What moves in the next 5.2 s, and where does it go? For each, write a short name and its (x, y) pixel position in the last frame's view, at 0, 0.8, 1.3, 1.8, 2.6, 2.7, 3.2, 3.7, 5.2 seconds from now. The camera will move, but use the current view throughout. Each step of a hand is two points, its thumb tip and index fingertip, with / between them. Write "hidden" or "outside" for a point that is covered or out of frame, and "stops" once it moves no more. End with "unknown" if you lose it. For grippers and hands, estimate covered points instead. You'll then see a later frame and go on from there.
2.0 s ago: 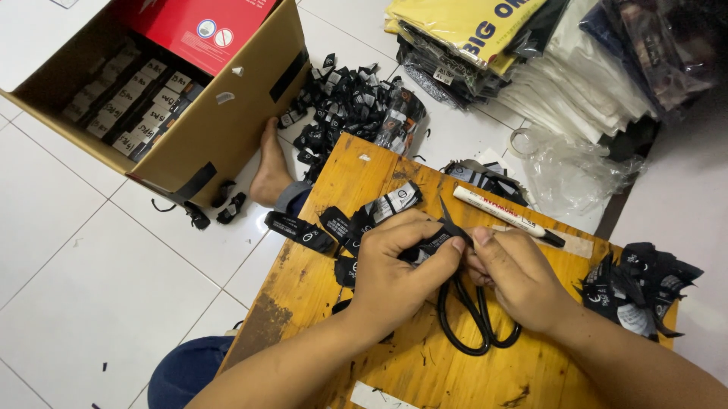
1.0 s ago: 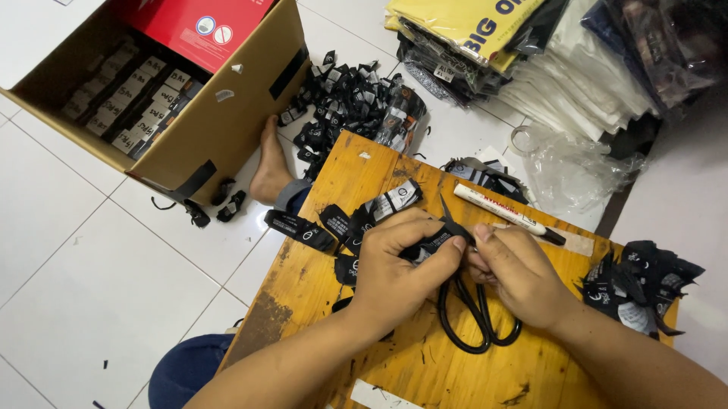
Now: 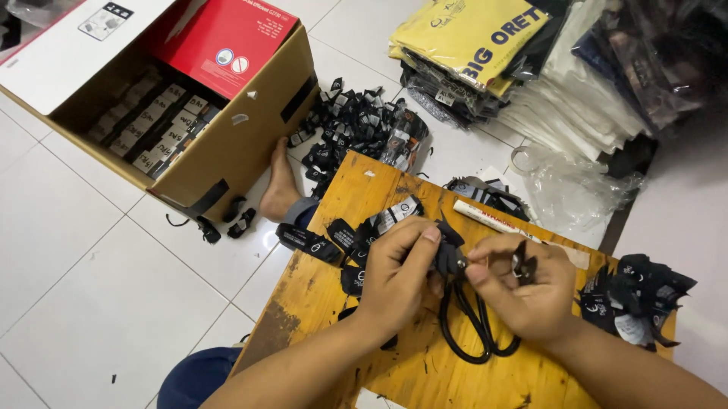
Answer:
small black thread snips: (522, 266) (522, 261) (512, 302) (516, 281) (520, 243) (521, 241) (517, 247) (518, 246) (522, 261)
left hand: (437, 232)/(447, 262) (443, 238)/(466, 227) (427, 236)/(453, 221) (427, 241)/(458, 228) (453, 251)/(470, 236) (459, 254)/(470, 234) (454, 245)/(468, 240) (453, 244)/(459, 244) (433, 229)/(440, 267)
right hand: (471, 269)/(471, 258) (470, 249)/(476, 242) (452, 278)/(456, 271) (467, 272)/(466, 259) (477, 239)/(477, 233) (479, 238)/(479, 231) (476, 243)/(475, 239) (463, 249)/(475, 240) (468, 268)/(475, 256)

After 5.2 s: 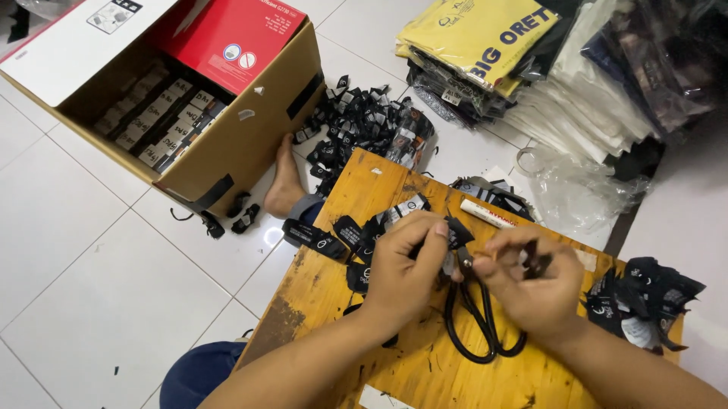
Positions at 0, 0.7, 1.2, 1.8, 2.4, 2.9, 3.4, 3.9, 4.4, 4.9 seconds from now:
bunch of black fabric labels: (454, 239) (452, 245) (450, 253) (444, 244) (445, 252) (446, 252) (444, 248) (430, 237) stops
small black thread snips: (533, 261) (531, 259) (528, 258) (525, 224) (519, 235) (522, 233) (518, 233) (480, 244) (473, 243) (471, 242)
left hand: (444, 228)/(450, 266) (455, 249)/(457, 232) (453, 254)/(478, 244) (463, 238)/(474, 246) (464, 236)/(472, 246) (463, 243)/(475, 244) (462, 243)/(467, 248) (450, 230)/(458, 236) (456, 234)/(462, 244) (454, 236)/(462, 243)
right hand: (479, 268)/(486, 256) (475, 248)/(484, 247) (476, 252)/(481, 249) (494, 229)/(474, 225) (468, 237)/(470, 228) (470, 237)/(471, 229) (474, 238)/(469, 231) (496, 221)/(468, 266) (483, 223)/(479, 275) (479, 225)/(490, 279)

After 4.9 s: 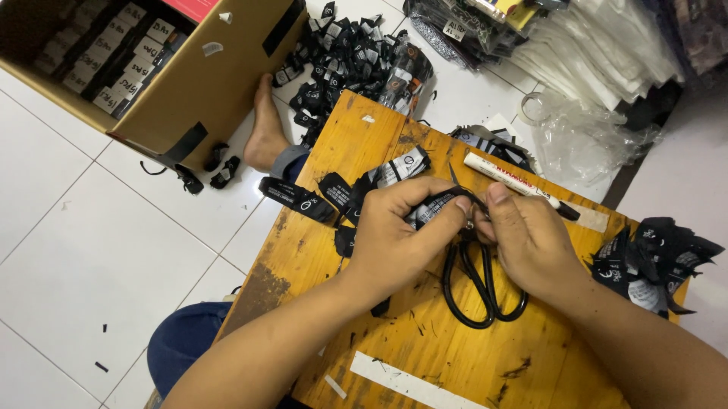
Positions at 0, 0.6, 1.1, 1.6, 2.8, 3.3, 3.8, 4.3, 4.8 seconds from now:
bunch of black fabric labels: (436, 207) (437, 207) (442, 211) (444, 211) (457, 212) (455, 211) (456, 212) (441, 205) (454, 207)
small black thread snips: (481, 207) (483, 208) (481, 209) (482, 209) (484, 210) (483, 208) (484, 211) (506, 205) (539, 204)
left hand: (465, 203)/(474, 212) (468, 203)/(476, 212) (473, 208)/(485, 222) (472, 208)/(484, 217) (460, 199)/(477, 217) (458, 197)/(475, 216) (464, 197)/(479, 218) (462, 198)/(474, 203) (458, 200)/(476, 211)
right hand: (494, 187)/(500, 249) (494, 185)/(493, 242) (499, 181)/(488, 250) (500, 177)/(488, 245) (497, 176)/(491, 247) (497, 176)/(494, 248) (496, 177)/(492, 251) (534, 171)/(489, 227) (474, 200)/(480, 189)

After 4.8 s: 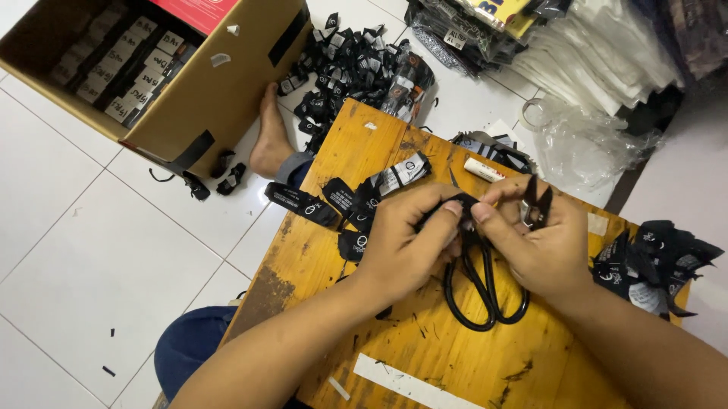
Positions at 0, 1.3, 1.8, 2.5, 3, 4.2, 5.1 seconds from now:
small black thread snips: (535, 207) (523, 236) (527, 214) (536, 211) (551, 198) (485, 211) (485, 212)
left hand: (456, 203)/(473, 213) (439, 193)/(467, 190) (445, 196)/(473, 200) (463, 217)/(469, 227) (461, 208)/(470, 210) stops
right hand: (472, 204)/(478, 192) (457, 222)/(458, 210) (483, 193)/(467, 199) (482, 201)/(482, 188) (504, 192)/(491, 190) (494, 190)/(487, 242) (493, 189)/(491, 242)

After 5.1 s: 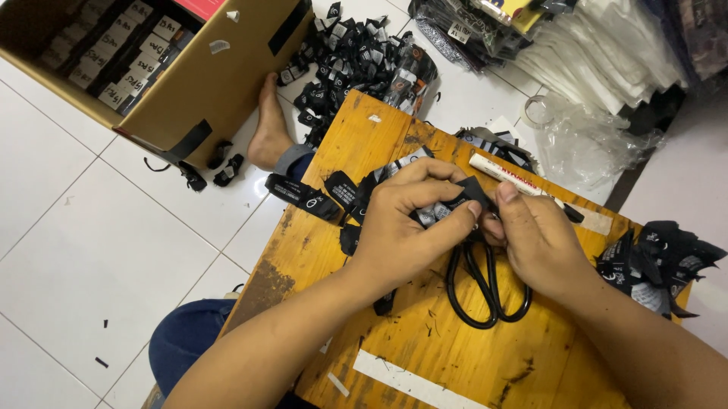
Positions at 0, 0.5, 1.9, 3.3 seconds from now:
bunch of black fabric labels: (454, 202) (455, 202) (459, 206) (475, 199)
small black thread snips: (494, 209) (494, 211) (492, 213) (565, 214)
left hand: (475, 205)/(475, 205) (475, 207)/(473, 206) (480, 212)/(480, 210) (477, 208)/(489, 160)
right hand: (503, 186)/(499, 239) (501, 188)/(507, 243) (498, 190)/(495, 236) (502, 203)/(507, 197)

